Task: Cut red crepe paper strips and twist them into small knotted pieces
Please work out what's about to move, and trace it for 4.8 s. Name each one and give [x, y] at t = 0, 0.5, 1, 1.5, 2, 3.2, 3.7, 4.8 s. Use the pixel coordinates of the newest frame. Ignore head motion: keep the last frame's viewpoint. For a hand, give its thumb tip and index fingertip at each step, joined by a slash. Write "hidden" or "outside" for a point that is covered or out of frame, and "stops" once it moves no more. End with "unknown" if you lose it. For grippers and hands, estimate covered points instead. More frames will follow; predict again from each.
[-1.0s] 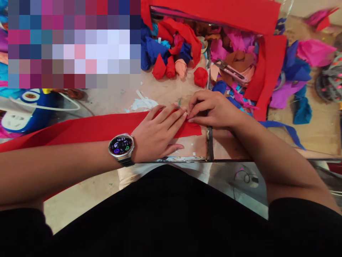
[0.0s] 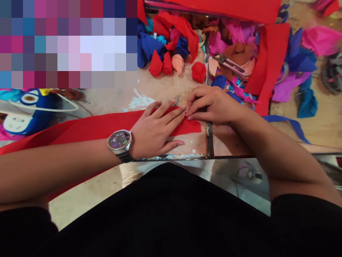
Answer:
long red crepe paper strip: [96, 127] [95, 128] [95, 127] [95, 127] [95, 127] [88, 127] [88, 127] [84, 129]
left hand: [184, 143]/[190, 115] [183, 139]/[185, 108] [183, 137]/[185, 107] [182, 134]/[185, 108] [180, 134]/[185, 109] [177, 127]/[180, 99] [174, 126]/[180, 99] [173, 112]/[176, 110]
right hand: [190, 119]/[188, 118] [195, 126]/[196, 122] [192, 121]/[184, 116] [196, 126]/[185, 117] [194, 123]/[185, 117] [193, 116]/[187, 111] [189, 119]/[181, 110] [187, 125]/[180, 111]

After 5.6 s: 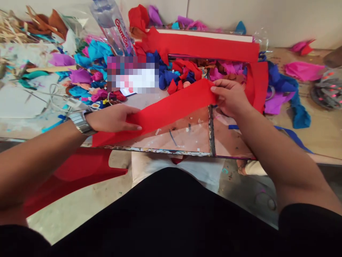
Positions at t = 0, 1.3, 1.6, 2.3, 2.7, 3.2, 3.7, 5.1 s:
long red crepe paper strip: [155, 115] [124, 79] [121, 97] [110, 100] [118, 100] [129, 98] [123, 102] [174, 104]
right hand: [209, 89]/[213, 89] [198, 99]/[204, 99] [195, 103]/[197, 102] [188, 105]/[192, 100] [190, 107]/[191, 100] [191, 108]/[188, 99] [188, 109]/[187, 101] [192, 98]/[194, 101]

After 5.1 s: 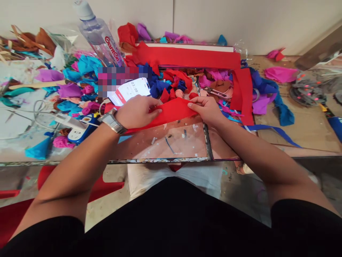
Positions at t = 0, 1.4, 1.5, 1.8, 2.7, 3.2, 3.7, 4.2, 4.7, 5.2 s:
long red crepe paper strip: [168, 112] [151, 138] [148, 137] [147, 137] [149, 137] [149, 138] stops
left hand: [160, 111]/[159, 113] [174, 113]/[170, 116] [172, 115]/[169, 117] [172, 116]/[166, 119] [172, 108]/[165, 114] [177, 111]/[173, 115] [178, 112]/[175, 113] stops
right hand: [184, 105]/[187, 107] [178, 117]/[174, 107] [176, 118]/[172, 108] [173, 115]/[172, 108] [177, 117]/[173, 108] [180, 113]/[176, 110] [180, 114]/[177, 112] stops

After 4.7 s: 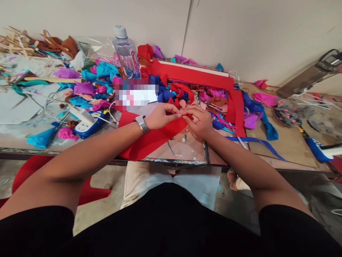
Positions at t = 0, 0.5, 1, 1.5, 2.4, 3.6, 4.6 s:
left hand: [184, 117]/[180, 118] [184, 117]/[180, 118] [182, 117]/[180, 118] [182, 117]/[180, 119] [181, 117]/[179, 118] stops

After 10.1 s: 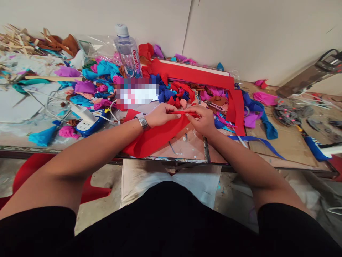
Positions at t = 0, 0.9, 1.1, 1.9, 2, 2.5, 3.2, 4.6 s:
left hand: [183, 117]/[178, 119] [179, 107]/[167, 114] [182, 110]/[173, 117] [185, 116]/[180, 118] [185, 117]/[180, 119] [186, 117]/[179, 119] [182, 117]/[180, 120] [181, 120]/[179, 121]
right hand: [185, 114]/[182, 113] [187, 113]/[185, 112] [186, 114]/[184, 113] [184, 116]/[182, 115] [183, 117]/[181, 116] [183, 116]/[182, 115] [183, 117]/[184, 119] [184, 118]/[184, 120]

